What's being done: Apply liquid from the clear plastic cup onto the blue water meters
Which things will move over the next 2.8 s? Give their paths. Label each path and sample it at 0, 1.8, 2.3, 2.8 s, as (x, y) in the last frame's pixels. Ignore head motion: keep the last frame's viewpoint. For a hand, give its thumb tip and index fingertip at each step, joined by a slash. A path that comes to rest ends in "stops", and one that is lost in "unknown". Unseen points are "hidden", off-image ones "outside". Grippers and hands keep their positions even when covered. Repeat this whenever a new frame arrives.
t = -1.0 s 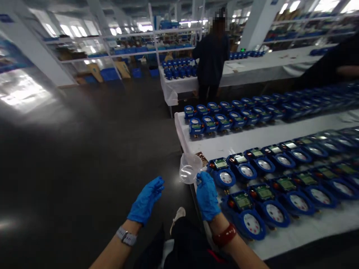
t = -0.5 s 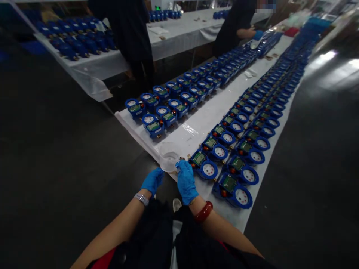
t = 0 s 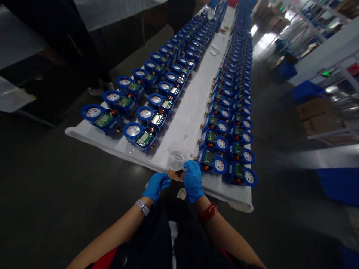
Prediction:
clear plastic measuring cup: (176, 160) (167, 153) (167, 153) hidden
left hand: (164, 170)/(164, 170) (189, 209)/(207, 191) (192, 203)/(213, 202) (186, 195)/(186, 156)

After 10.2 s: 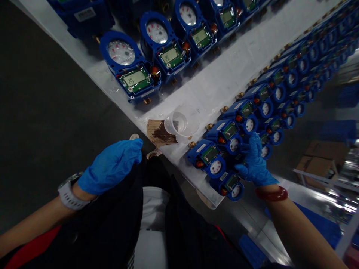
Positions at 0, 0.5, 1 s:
right hand: (232, 166)/(252, 138) (230, 171)/(247, 144) (230, 166)/(248, 138)

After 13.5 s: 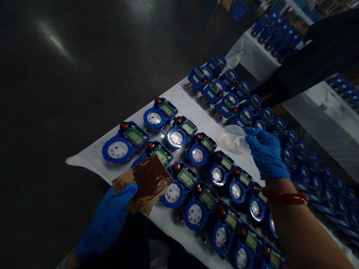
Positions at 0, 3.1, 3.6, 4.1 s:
clear plastic measuring cup: (233, 140) (242, 134) stops
right hand: (245, 137)/(243, 132) (257, 130)/(255, 130) unknown

